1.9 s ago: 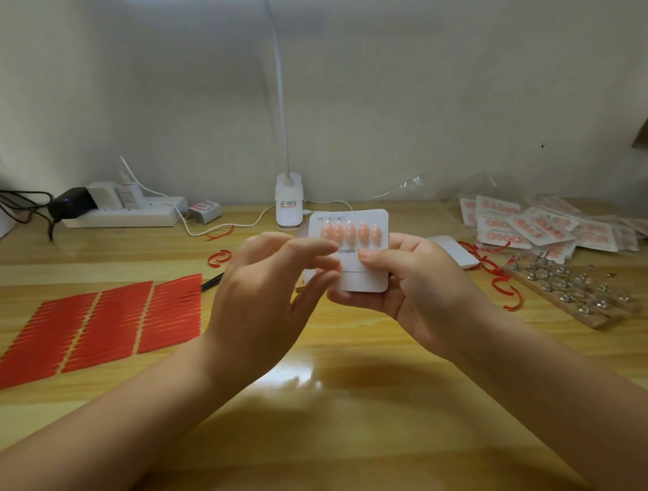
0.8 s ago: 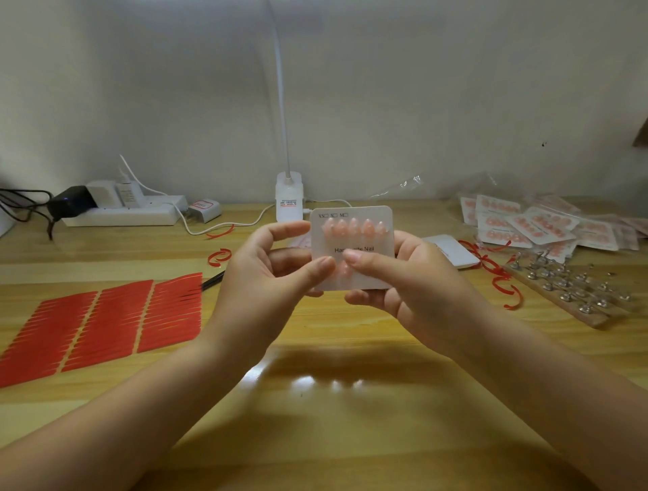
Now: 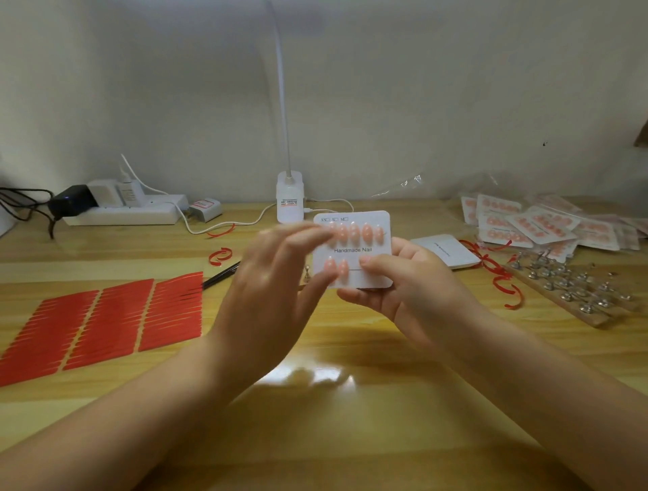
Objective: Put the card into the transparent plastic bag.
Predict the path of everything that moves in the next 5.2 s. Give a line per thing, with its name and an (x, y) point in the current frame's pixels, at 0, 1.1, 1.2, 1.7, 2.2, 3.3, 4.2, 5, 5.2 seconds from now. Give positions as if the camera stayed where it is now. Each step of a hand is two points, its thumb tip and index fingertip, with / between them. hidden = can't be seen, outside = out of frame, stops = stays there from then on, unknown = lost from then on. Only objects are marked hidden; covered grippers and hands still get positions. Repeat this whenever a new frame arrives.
white card with pink press-on nails: (352, 250) (349, 254) (354, 246) (340, 256) (333, 272) (336, 319) stops
wooden nail stand base strip: hidden hidden hidden hidden hidden (339, 277) (349, 290) (336, 278) (336, 278)
small metal nail holder: hidden hidden hidden hidden hidden (338, 267) (360, 276) (349, 274) (340, 287)
pink press-on nail: hidden hidden hidden hidden hidden (338, 257) (363, 264) (347, 268) (337, 282)
left hand: (336, 267)/(326, 225) (337, 266)/(335, 226) (327, 250)/(318, 212) (336, 272)/(317, 234) (331, 279)/(303, 244) (305, 273)/(296, 247) (346, 309)/(330, 256) (335, 279)/(316, 224) (342, 296)/(336, 248)
right hand: (354, 257)/(340, 245) (354, 254)/(336, 242) (358, 249)/(342, 236) (348, 259)/(330, 250) (358, 272)/(354, 264) (377, 278)/(362, 266) (359, 279)/(357, 277) (351, 280)/(345, 273) (343, 289)/(338, 280)

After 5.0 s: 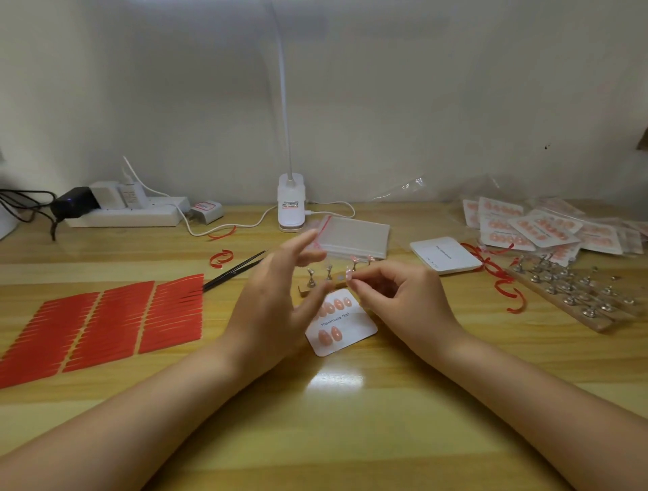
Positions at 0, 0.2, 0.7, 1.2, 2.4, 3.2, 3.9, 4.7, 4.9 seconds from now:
white card with pink press-on nails: (339, 322) (339, 322) (339, 322) (339, 322) (339, 322) (339, 322) (339, 322) (336, 305) (333, 296)
small metal nail holder: (350, 277) (341, 290) (337, 292) (356, 267) (349, 268) (349, 268) (349, 268) hidden hidden
pink press-on nail: (348, 271) (338, 285) (329, 275) (308, 265) (312, 270) (337, 285) (320, 284) (319, 278) (313, 266)
left hand: (336, 282)/(317, 227) (343, 299)/(337, 251) (322, 274)/(320, 240) (306, 265)/(294, 237) (311, 274)/(305, 248) (332, 293)/(327, 272) (325, 289)/(316, 251) (319, 287)/(315, 247) (315, 276)/(307, 238)
right hand: (352, 283)/(346, 276) (344, 292)/(338, 283) (344, 298)/(338, 293) (356, 269)/(356, 271) (351, 268)/(357, 287) (342, 273)/(347, 316) (352, 282)/(349, 285) (328, 338)/(340, 268) (346, 292)/(342, 266)

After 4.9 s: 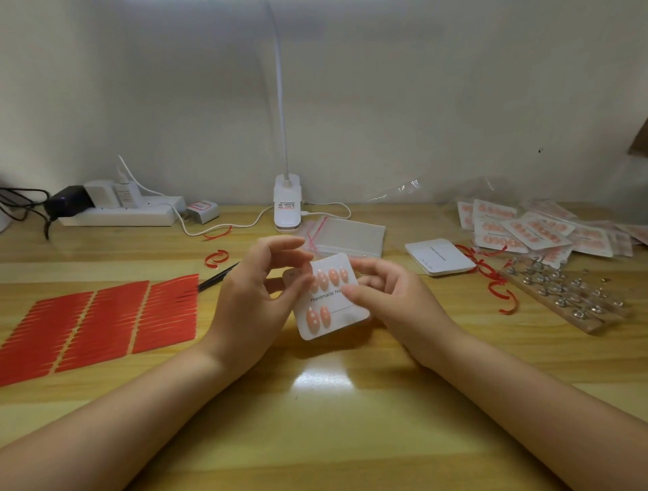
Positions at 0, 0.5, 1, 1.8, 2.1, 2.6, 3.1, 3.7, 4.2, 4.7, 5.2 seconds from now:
white card with pink press-on nails: (327, 297) (349, 244) (336, 256) (340, 252) (336, 257) (342, 251) (338, 260) (336, 271) (338, 276) stops
pink press-on nail: (308, 267) (312, 250) (337, 274) (339, 270) (334, 272) (341, 269) (344, 279) (345, 292) hidden hidden hidden
left hand: (310, 277)/(302, 239) (320, 258)/(305, 226) (333, 279)/(332, 255) (335, 274)/(325, 238) (331, 271)/(326, 247) (324, 268)/(328, 251) (324, 272)/(296, 231) (326, 285)/(300, 247) (330, 288)/(301, 248) stops
right hand: (340, 293)/(337, 267) (366, 251)/(363, 246) (356, 257)/(348, 255) (362, 253)/(354, 253) (355, 257)/(349, 254) (363, 250)/(356, 248) (348, 274)/(336, 276) (344, 278)/(335, 290) (339, 291)/(334, 289) (344, 287)/(339, 284) (344, 285)/(339, 285)

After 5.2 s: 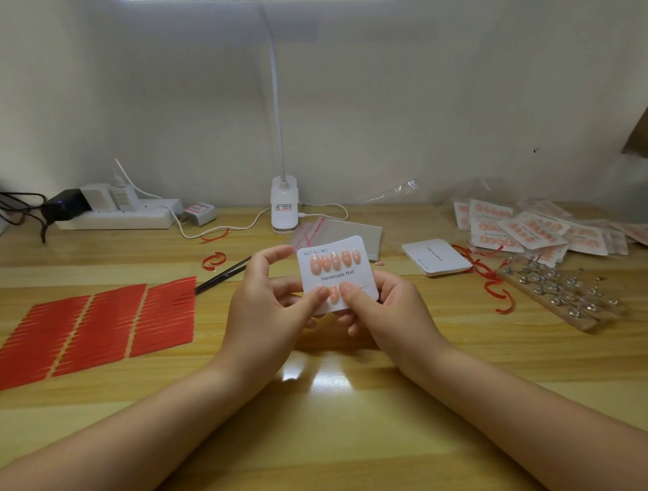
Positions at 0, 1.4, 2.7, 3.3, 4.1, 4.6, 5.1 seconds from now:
white card with pink press-on nails: (337, 275) (344, 334) stops
small metal nail holder: hidden (358, 275) (330, 289) (329, 287) (329, 288) (330, 275) (332, 252)
pink press-on nail: hidden (360, 268) (327, 285) (325, 283) (325, 284) (325, 270) (330, 246)
left hand: (330, 290)/(299, 249) (321, 304)/(312, 258) (333, 296)/(322, 255) (325, 287)/(315, 258) (329, 293)/(315, 252) (323, 271)/(309, 234) (326, 245)/(317, 204)
right hand: (341, 286)/(336, 286) (364, 273)/(356, 272) (336, 291)/(332, 283) (336, 294)/(332, 286) (337, 292)/(333, 289) (341, 278)/(337, 276) (336, 256)/(329, 248)

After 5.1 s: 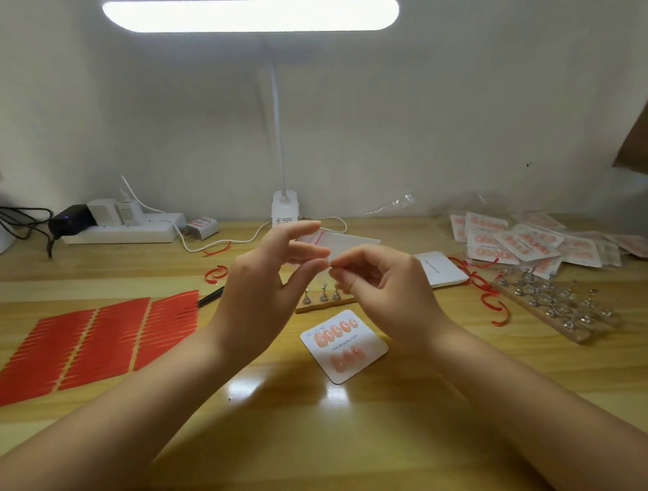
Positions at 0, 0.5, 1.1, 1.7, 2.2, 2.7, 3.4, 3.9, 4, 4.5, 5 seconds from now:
left hand: (324, 260)/(316, 221) (332, 278)/(311, 234) (334, 276)/(308, 229) (332, 271)/(312, 218) (333, 276)/(315, 219) (333, 275)/(310, 219) (329, 270)/(310, 211) (331, 268)/(323, 236) (332, 274)/(325, 238) (332, 273)/(324, 256) (334, 278)/(327, 252)
right hand: (334, 271)/(328, 263) (334, 284)/(327, 275) (332, 286)/(329, 280) (338, 279)/(331, 270) (335, 281)/(327, 270) (333, 280)/(328, 274) (335, 273)/(335, 272) stops

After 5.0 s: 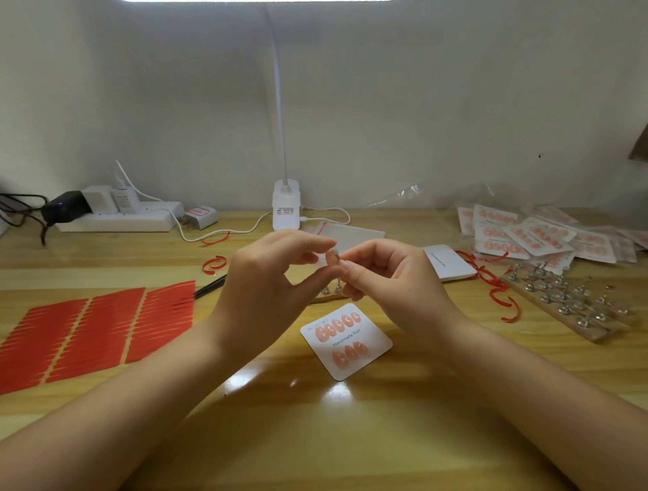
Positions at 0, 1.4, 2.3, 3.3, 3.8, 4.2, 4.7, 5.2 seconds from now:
white card with pink press-on nails: (346, 341) (346, 341) (346, 341) (346, 341) (348, 341) (344, 333) (326, 281) (340, 239)
small metal nail holder: (338, 258) (363, 250) (353, 278) (362, 277) (368, 276) hidden hidden hidden
pink press-on nail: (360, 348) (360, 348) (360, 348) (360, 348) (361, 348) (354, 345) (333, 297) (340, 261)
pink press-on nail: (332, 257) (325, 249) (325, 280) (340, 283) (326, 295) (332, 289) (317, 253) (321, 233)
left hand: (337, 269)/(331, 241) (329, 256)/(320, 223) (337, 284)/(325, 253) (340, 290)/(332, 237) (334, 295)/(324, 247) (337, 291)/(324, 251) (325, 261)/(311, 220) (317, 234)/(315, 222)
right hand: (339, 266)/(336, 264) (363, 258)/(363, 258) (351, 276)/(351, 285) (340, 270)/(338, 292) (364, 364)/(344, 299) (353, 361)/(348, 295) (332, 304)/(340, 259) (366, 244)/(351, 240)

